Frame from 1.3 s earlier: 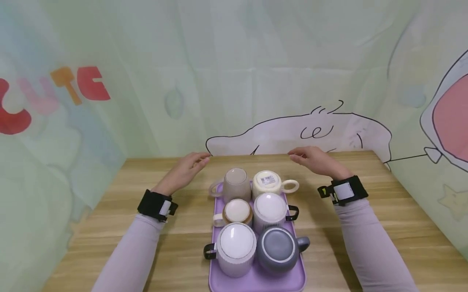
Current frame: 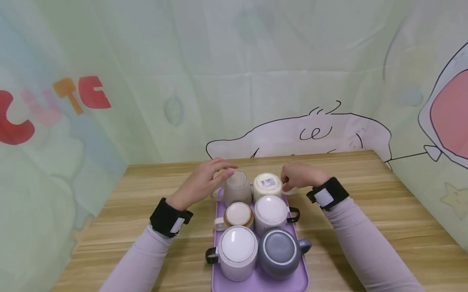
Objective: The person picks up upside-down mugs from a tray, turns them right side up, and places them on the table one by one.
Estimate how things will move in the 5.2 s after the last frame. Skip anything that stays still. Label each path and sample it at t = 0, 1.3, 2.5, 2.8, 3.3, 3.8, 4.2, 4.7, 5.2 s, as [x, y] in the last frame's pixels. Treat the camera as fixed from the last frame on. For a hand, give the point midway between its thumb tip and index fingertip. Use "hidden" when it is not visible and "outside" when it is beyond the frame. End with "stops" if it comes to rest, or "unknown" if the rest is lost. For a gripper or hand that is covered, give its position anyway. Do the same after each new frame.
cream mug with ring handle: [268, 186] [269, 162] [259, 138] [259, 136] [259, 134] [254, 135] [255, 138] [255, 139] [251, 137]
left hand: [227, 170] [233, 173] [238, 173] [240, 170] [246, 163] [238, 161] [238, 162] [238, 162] [234, 161]
right hand: [277, 189] [278, 167] [261, 158] [257, 157] [254, 156] [249, 163] stops

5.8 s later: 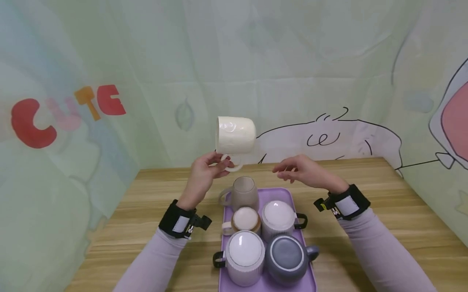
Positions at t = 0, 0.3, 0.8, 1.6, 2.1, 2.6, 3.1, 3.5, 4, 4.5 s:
cream mug with ring handle: [235, 135] [218, 133] [198, 134] [181, 143] [177, 152] [169, 159] [169, 164] [170, 166] stops
left hand: [221, 159] [205, 158] [184, 158] [170, 164] [165, 170] [159, 175] stops
right hand: [266, 173] [269, 169] [281, 195] [289, 218] stops

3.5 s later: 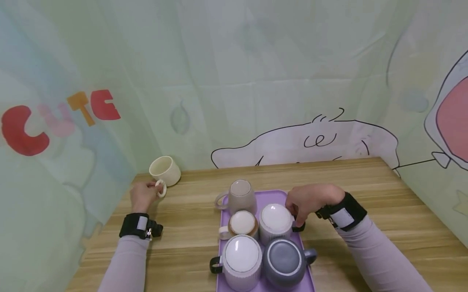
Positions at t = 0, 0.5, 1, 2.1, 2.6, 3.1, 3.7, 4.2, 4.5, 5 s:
white ribbed mug with black handle: [276, 221] [276, 221] [276, 221] [276, 221] [276, 221] [275, 220] [275, 215] [275, 205] [272, 198] [269, 189]
left hand: [154, 186] [154, 185] [155, 182] [153, 180] [153, 181] [150, 178] [167, 160] [188, 157] [196, 156] [205, 159]
right hand: [286, 222] [287, 222] [286, 222] [288, 224] [287, 220] [286, 217] [288, 210] [289, 203] [286, 198] [282, 189]

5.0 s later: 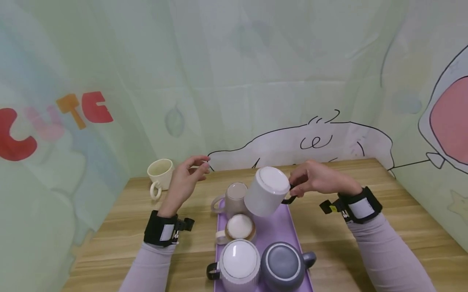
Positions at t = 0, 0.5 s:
white ribbed mug with black handle: [267, 191] [262, 177]
right hand: [280, 192] [274, 182]

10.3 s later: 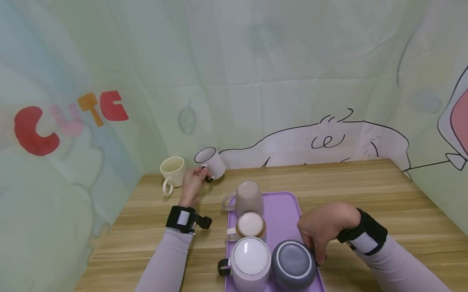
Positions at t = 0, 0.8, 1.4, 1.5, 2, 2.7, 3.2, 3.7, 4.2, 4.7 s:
dark gray round mug: [294, 264] [294, 264] [294, 264] [294, 264] [294, 264] [291, 259] [291, 251] [289, 235] [277, 198] [267, 169]
left hand: [199, 169] [202, 174] [200, 174] [201, 174] [200, 174] [197, 173] [191, 164] [193, 162] [195, 160] [210, 158]
right hand: [312, 258] [311, 258] [310, 259] [310, 260] [309, 257] [308, 243] [307, 238] [304, 225] [287, 193] [278, 175]

